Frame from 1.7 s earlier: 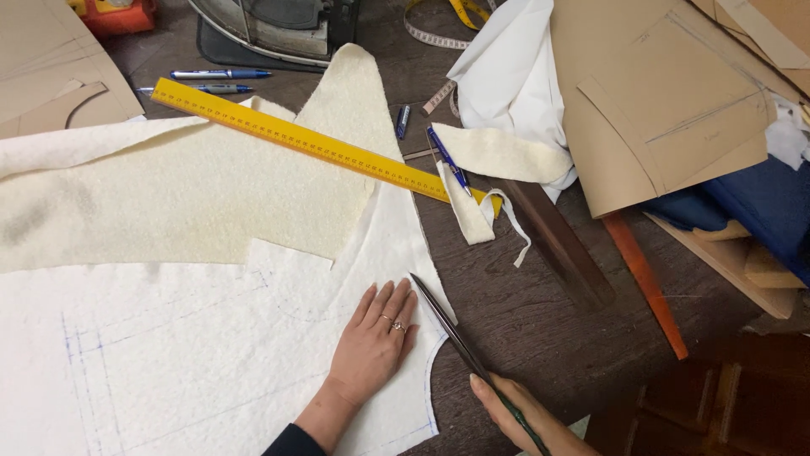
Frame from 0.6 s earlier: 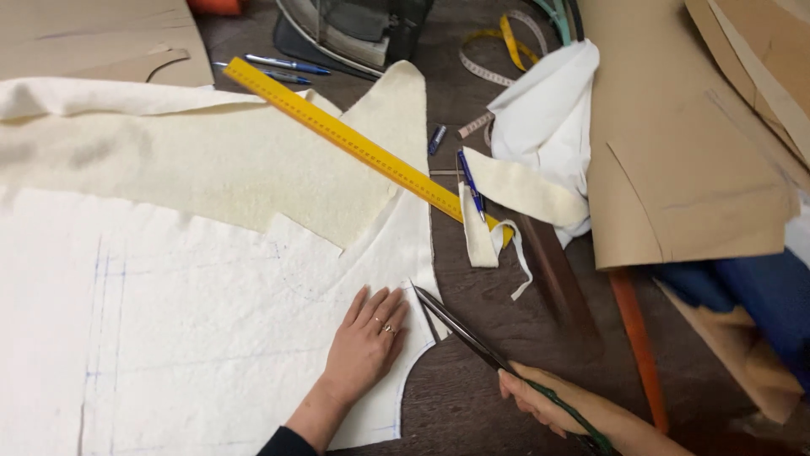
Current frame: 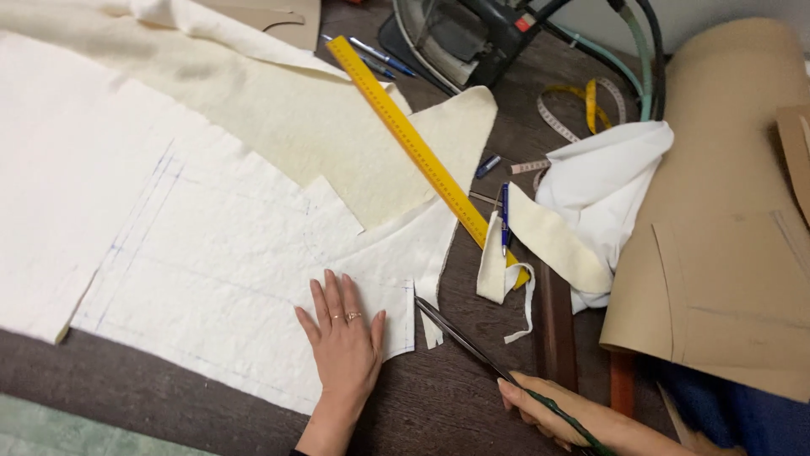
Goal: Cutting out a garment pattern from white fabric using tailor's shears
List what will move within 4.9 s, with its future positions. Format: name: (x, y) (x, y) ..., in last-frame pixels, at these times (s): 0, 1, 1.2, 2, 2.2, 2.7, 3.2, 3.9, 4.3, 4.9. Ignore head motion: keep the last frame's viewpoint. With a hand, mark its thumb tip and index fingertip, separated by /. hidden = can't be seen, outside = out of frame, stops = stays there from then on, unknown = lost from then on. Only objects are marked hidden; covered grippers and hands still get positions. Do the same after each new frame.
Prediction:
green-handled tailor's shears: (506, 376) (513, 354) (517, 354) (519, 351) (517, 339) (521, 312) (521, 305) (522, 295) stops
left hand: (384, 314)/(347, 276) (386, 326)/(394, 299) (374, 326)/(383, 302) (395, 344)/(409, 319) (395, 347)/(409, 321) stops
right hand: (500, 379)/(511, 413) (512, 363)/(523, 394) (515, 362)/(526, 391) (517, 360)/(529, 387) (512, 344)/(526, 376) (516, 322)/(532, 339) (516, 315)/(529, 332) (522, 306)/(533, 320) (520, 312)/(533, 320) (518, 314)/(536, 318)

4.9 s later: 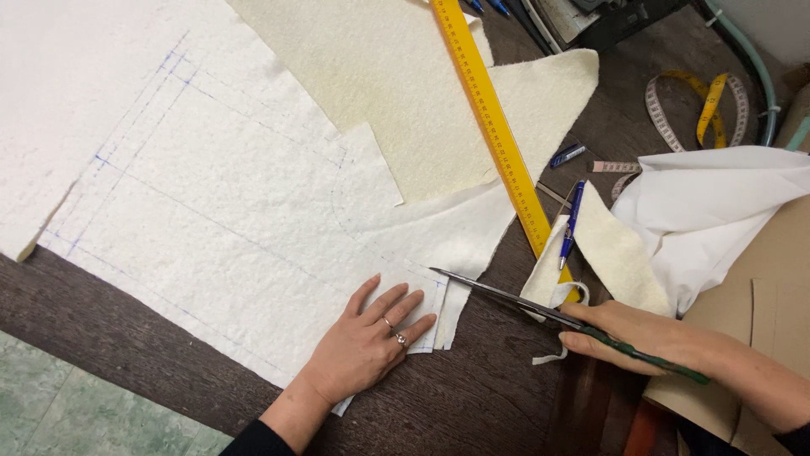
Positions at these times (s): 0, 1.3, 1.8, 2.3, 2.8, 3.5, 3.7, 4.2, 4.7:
green-handled tailor's shears: (567, 322) (544, 315) (532, 316) (529, 318) (515, 317) (516, 316) (510, 312) (489, 301) (486, 302)
left hand: (409, 347)/(433, 317) (410, 343)/(431, 311) (413, 342)/(425, 314) (413, 340)/(422, 316) (414, 341)/(422, 314) (408, 309)/(355, 240) (409, 309)/(353, 240) stops
right hand: (562, 340)/(580, 348) (537, 334)/(556, 342) (522, 331)/(545, 337) (518, 331)/(541, 343) (508, 335)/(523, 336) (511, 335)/(524, 336) (504, 332)/(515, 337) (483, 321)/(497, 319) (477, 316)/(503, 325)

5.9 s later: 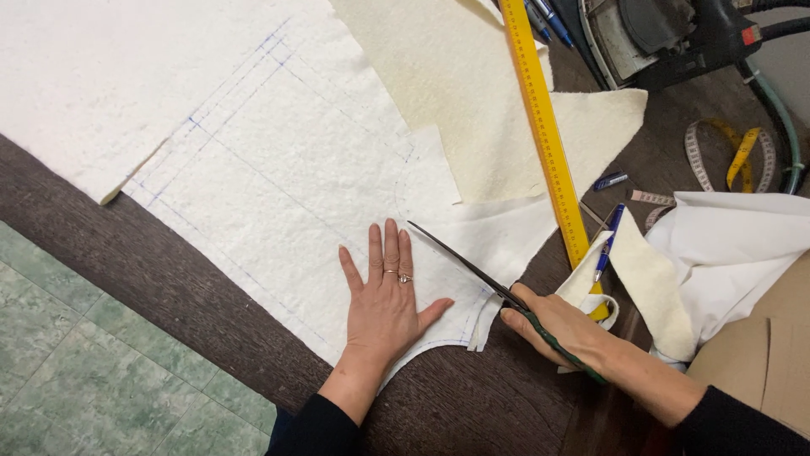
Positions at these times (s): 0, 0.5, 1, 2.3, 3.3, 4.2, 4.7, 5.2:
green-handled tailor's shears: (509, 296) (506, 296) (512, 302) (460, 252) (443, 239) (546, 308) (553, 285) (539, 270)
left hand: (455, 300)/(404, 229) (453, 297)/(404, 227) (454, 301)/(404, 229) (407, 289)/(385, 228) (248, 200)/(215, 124) (443, 297)/(443, 235) (449, 299)/(445, 238) (449, 300)/(451, 242)
right hand: (502, 313)/(518, 318) (499, 307)/(519, 319) (501, 315)/(522, 329) (432, 266)/(436, 269) (416, 246)/(417, 251) (519, 310)/(523, 321) (529, 287)/(530, 294) (516, 281)/(520, 288)

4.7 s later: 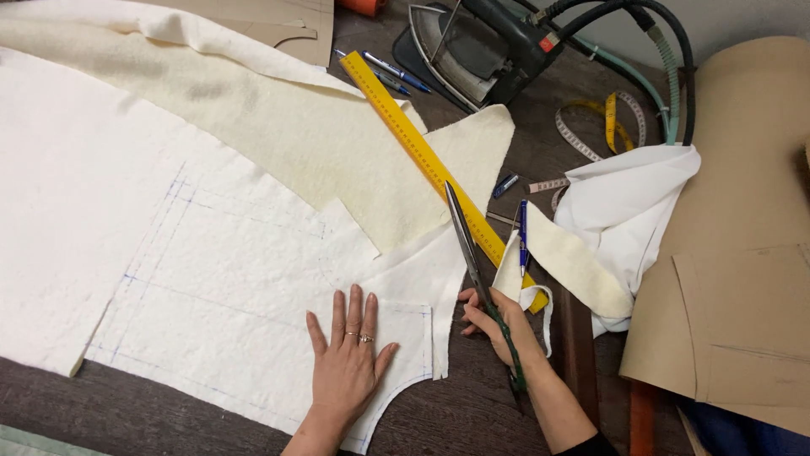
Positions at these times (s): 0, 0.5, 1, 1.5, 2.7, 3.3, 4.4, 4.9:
green-handled tailor's shears: (485, 296) (466, 290) (439, 245) (466, 272) (401, 208) (488, 334) (528, 367) (524, 373)
left hand: (398, 345)/(372, 295) (399, 345)/(376, 298) (400, 346)/(377, 299) (400, 344)/(378, 297) (401, 345)/(379, 299) (401, 345)/(377, 298) (432, 361)/(420, 307) (433, 361)/(419, 307)
right hand: (465, 306)/(470, 312) (448, 307)/(456, 311) (425, 269)/(421, 267) (455, 293)/(455, 290) (396, 235)/(398, 234) (480, 352)/(499, 358) (525, 389)/(535, 390) (528, 396)/(543, 401)

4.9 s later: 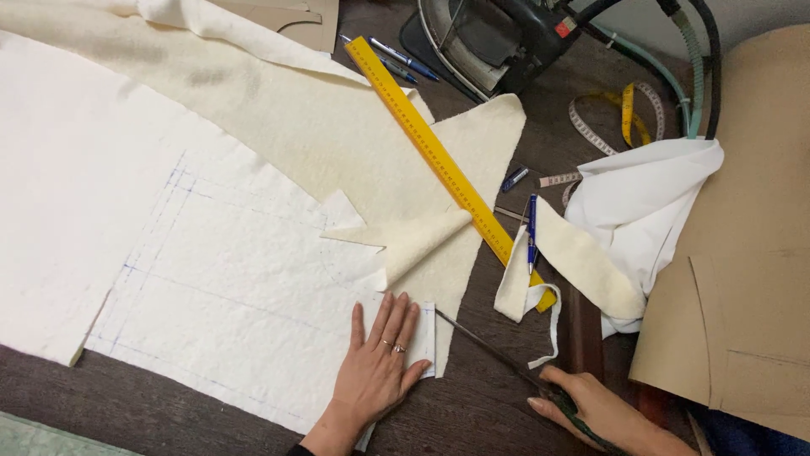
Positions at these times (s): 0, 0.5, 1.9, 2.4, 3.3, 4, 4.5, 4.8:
green-handled tailor's shears: (525, 375) (522, 385) (533, 357) (537, 384) (538, 399) (534, 388) (536, 378) (525, 354)
left hand: (431, 361)/(417, 305) (428, 361)/(414, 309) (425, 360)/(424, 320) (399, 340)/(412, 318) (411, 368)/(417, 354) (400, 350)/(401, 329) stops
right hand: (529, 399)/(544, 405) (520, 407)/(525, 402) (532, 378)/(545, 387) (540, 407)/(555, 412) (527, 414)/(549, 420) (523, 403)/(543, 410) (523, 388)/(543, 400) (517, 370)/(543, 376)

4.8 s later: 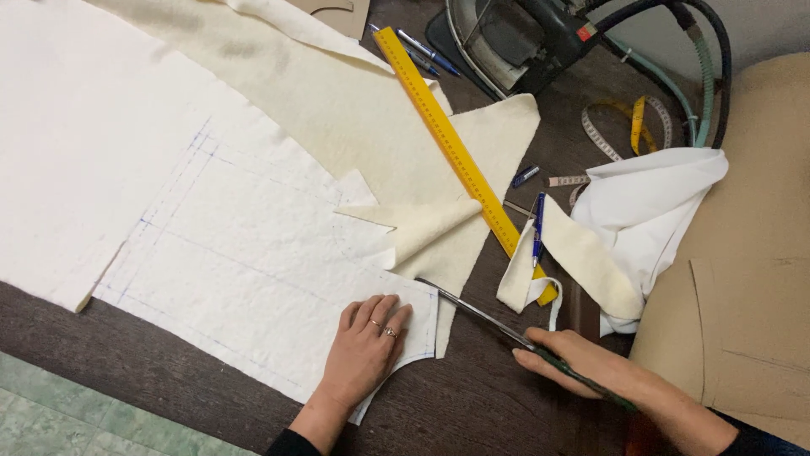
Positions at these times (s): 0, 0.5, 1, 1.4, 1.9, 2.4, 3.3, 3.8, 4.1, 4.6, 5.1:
green-handled tailor's shears: (525, 342) (555, 332) (565, 343) (539, 330) (540, 332) (535, 331) (529, 330) (535, 330) (525, 325) (506, 317) (540, 325)
left hand: (404, 330)/(407, 308) (404, 330)/(406, 308) (404, 331)/(406, 307) (408, 322)/(409, 296) (435, 337)/(427, 287) (390, 307)/(369, 266) (407, 322)/(379, 273) (407, 322)/(379, 273) (407, 322)/(380, 273) (407, 322)/(374, 273) (403, 316)/(415, 290)
right hand: (516, 357)/(541, 365) (547, 350)/(568, 354) (559, 362)/(579, 365) (533, 349)/(544, 344) (533, 348)/(544, 349) (527, 347)/(539, 347) (523, 348)/(540, 348) (526, 344)/(543, 351) (516, 343)/(538, 345) (504, 339)/(521, 332) (530, 337)/(541, 345)

